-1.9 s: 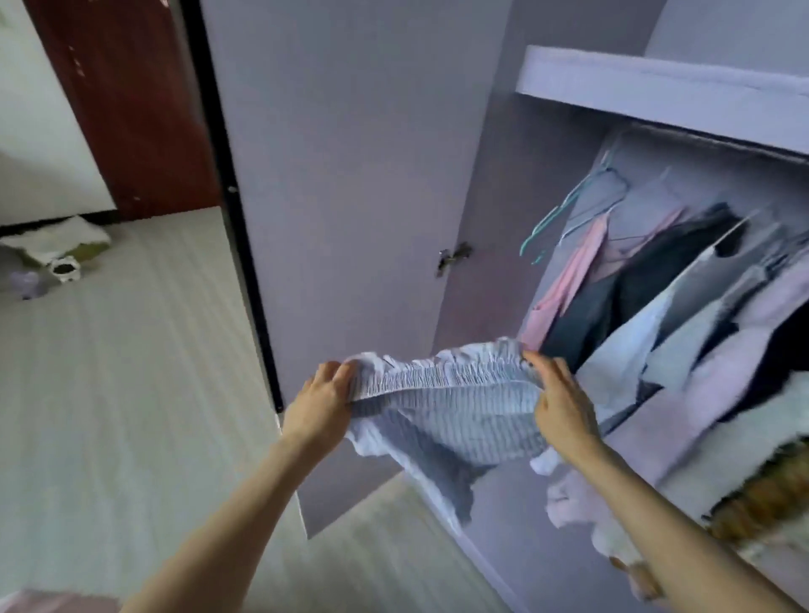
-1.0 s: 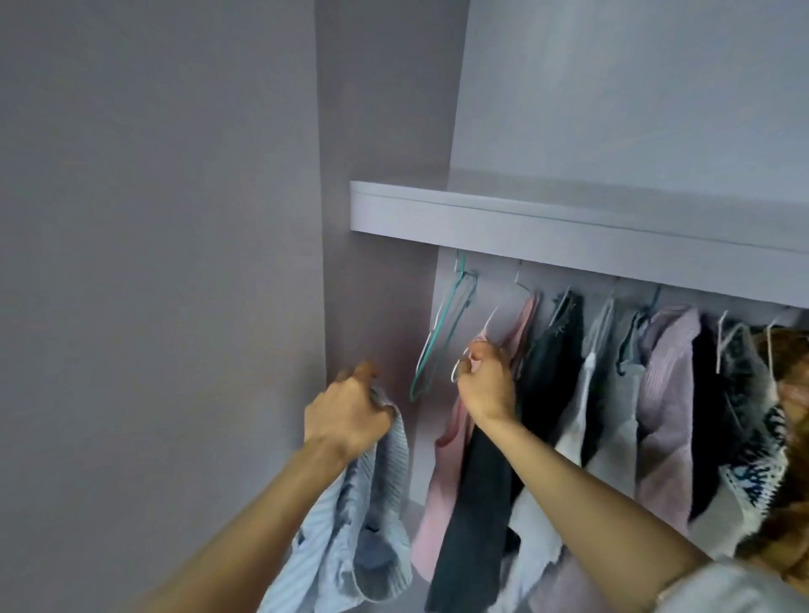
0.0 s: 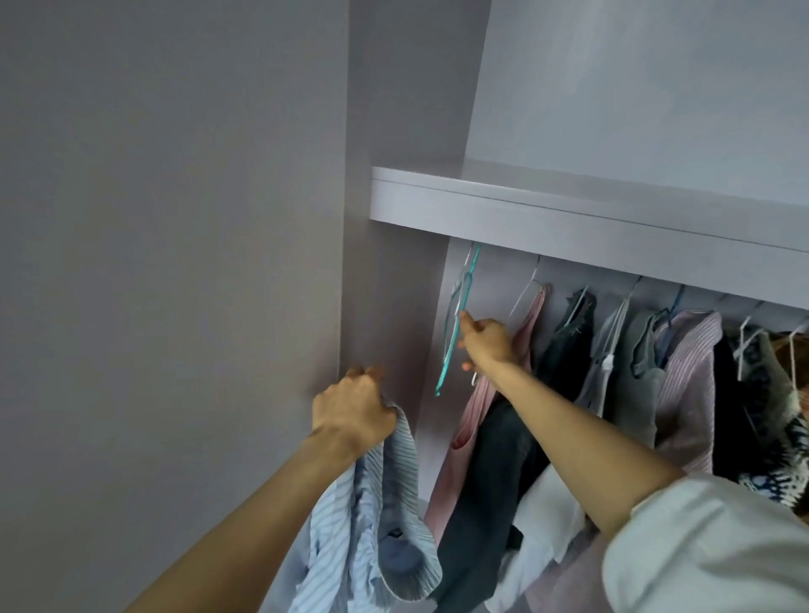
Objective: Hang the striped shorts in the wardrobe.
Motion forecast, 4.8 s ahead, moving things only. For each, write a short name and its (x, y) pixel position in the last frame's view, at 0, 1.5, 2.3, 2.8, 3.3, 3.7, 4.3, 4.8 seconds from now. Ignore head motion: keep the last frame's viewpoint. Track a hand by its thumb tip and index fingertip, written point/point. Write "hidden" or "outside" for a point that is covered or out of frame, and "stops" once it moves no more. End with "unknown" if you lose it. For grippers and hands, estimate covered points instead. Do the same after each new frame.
light blue striped shorts: (367, 525) outside outside outside outside outside outside outside
teal plastic hanger: (458, 316) (546, 544) (634, 586) (495, 571) (465, 581) (465, 545) (442, 565) (462, 604)
left hand: (386, 401)/(385, 371) outside/(395, 586) outside outside outside outside outside outside
right hand: (463, 311)/(459, 340) outside (610, 600)/(611, 595) (659, 572)/outside (595, 590)/outside (610, 537)/(600, 594) (558, 571)/outside (550, 555)/(552, 572)

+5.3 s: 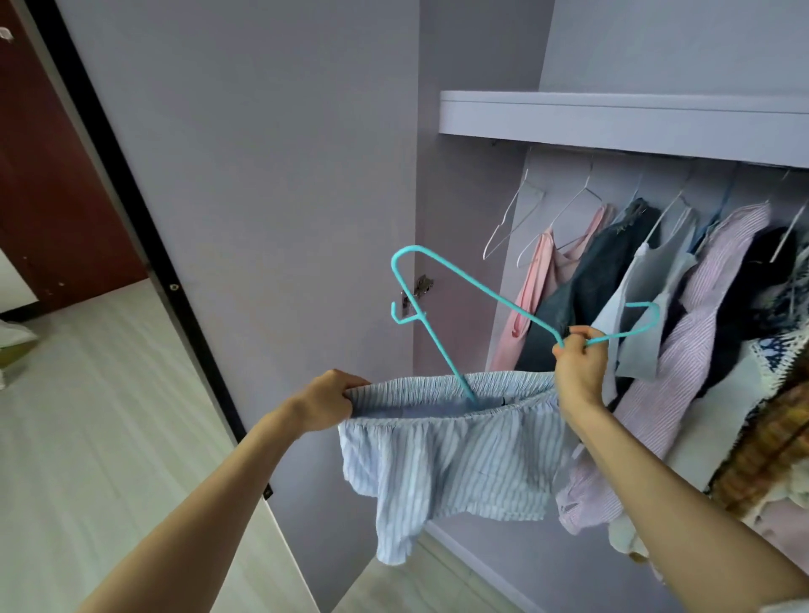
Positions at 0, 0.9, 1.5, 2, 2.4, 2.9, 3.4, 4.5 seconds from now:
light blue striped shorts: (449, 449) (433, 479) (444, 483) (447, 470) (434, 472) (461, 451) (452, 473) (501, 442)
teal plastic hanger: (499, 341) (514, 403) (481, 403) (475, 386) (475, 377) (504, 382) (477, 382) (499, 356)
left hand: (333, 403)/(371, 402) (385, 412)/(392, 403) (353, 421)/(354, 411) (324, 425)/(344, 412) (314, 413)/(340, 401) (323, 397)/(349, 388) (403, 398)/(385, 357) (426, 371)/(426, 364)
right hand: (577, 339)/(566, 330) (578, 378)/(571, 369) (545, 385)/(542, 377) (549, 364)/(546, 356) (547, 359)/(543, 350) (539, 362)/(534, 355) (477, 359)/(479, 368) (640, 434)/(655, 453)

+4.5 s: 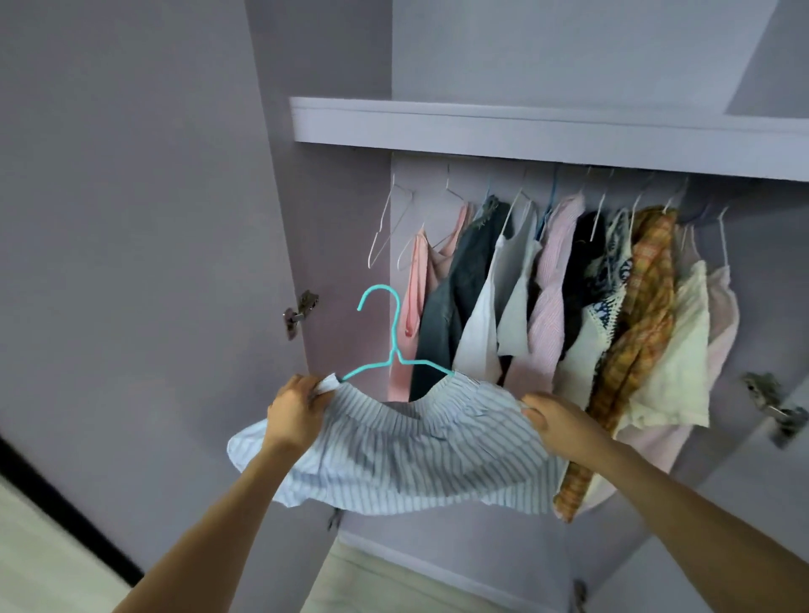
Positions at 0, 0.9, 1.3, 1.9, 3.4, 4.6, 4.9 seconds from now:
light blue striped shorts: (411, 449) (381, 434) (383, 414) (348, 340) (351, 295) (368, 235) (385, 225)
teal plastic hanger: (396, 363) (351, 322) (354, 299) (333, 226) (382, 211) (370, 176) (384, 175)
left hand: (325, 394)/(324, 387) (277, 311)/(280, 280) (257, 306)/(257, 268) (270, 284)/(276, 250) (305, 231)/(318, 196) (318, 210)/(330, 166) (335, 192)/(342, 142)
right hand: (526, 407)/(539, 422) (409, 336)/(409, 348) (394, 324)/(403, 324) (385, 291)/(381, 302) (397, 293)/(389, 297) (375, 243)/(386, 237) (379, 247)/(396, 234)

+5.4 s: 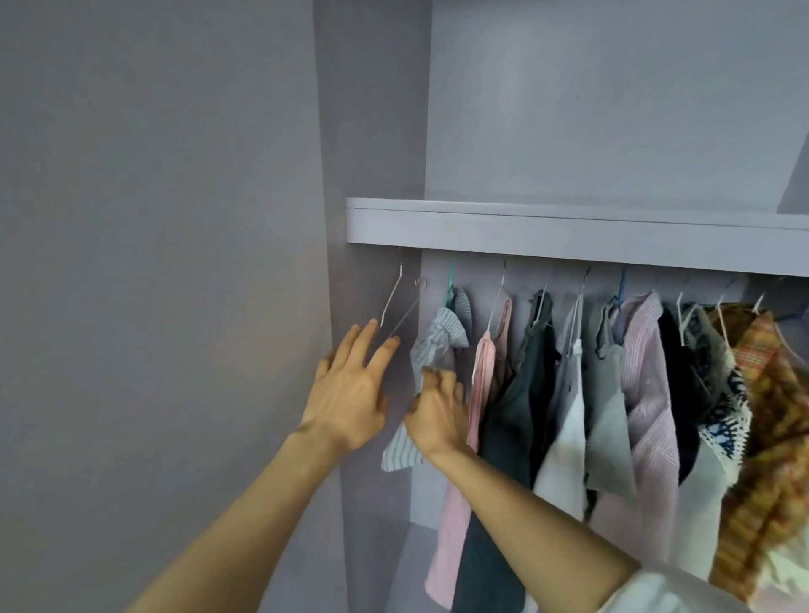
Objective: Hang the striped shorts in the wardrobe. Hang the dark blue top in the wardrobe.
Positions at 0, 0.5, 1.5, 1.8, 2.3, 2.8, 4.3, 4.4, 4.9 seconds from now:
left hand: (376, 384)/(391, 328) outside unknown
right hand: (416, 403)/(427, 368) outside unknown

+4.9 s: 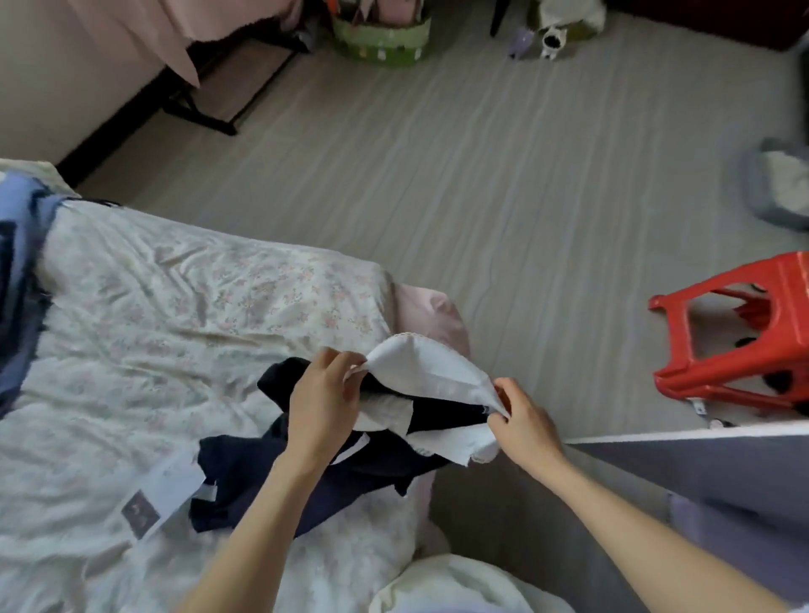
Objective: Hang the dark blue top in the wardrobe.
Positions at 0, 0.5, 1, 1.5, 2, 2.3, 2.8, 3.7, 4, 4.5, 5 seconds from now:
dark blue top with white collar: (367, 436) outside outside outside outside outside outside hidden hidden hidden outside
left hand: (354, 373)/(362, 363) outside outside outside outside outside outside unknown
right hand: (494, 415)/(489, 396) outside outside outside unknown

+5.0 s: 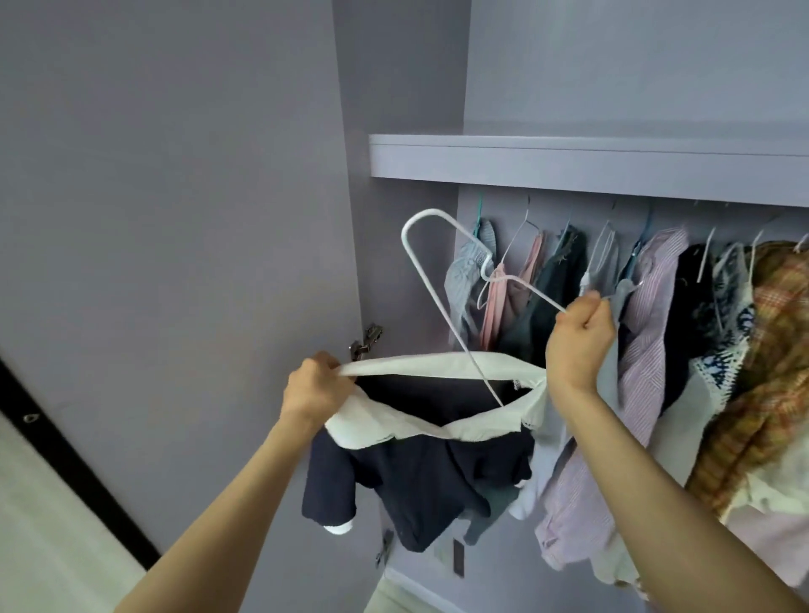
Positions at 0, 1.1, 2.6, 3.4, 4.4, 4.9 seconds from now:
dark blue top with white collar: (423, 449) (428, 440) (454, 453) (426, 471) (384, 458) (382, 472)
white wire hanger: (493, 303) (477, 357) (455, 358) (443, 365) (390, 364) (388, 350)
left hand: (339, 376)/(341, 373) (337, 362)/(342, 346) (382, 371)/(375, 370) (414, 357)/(416, 372) (358, 353)/(367, 361) (352, 340)/(361, 342)
right hand: (592, 296)/(565, 313) (542, 321)/(538, 329) (476, 312)/(488, 333) (504, 363)/(497, 344) (555, 370)/(547, 371) (595, 409)/(586, 398)

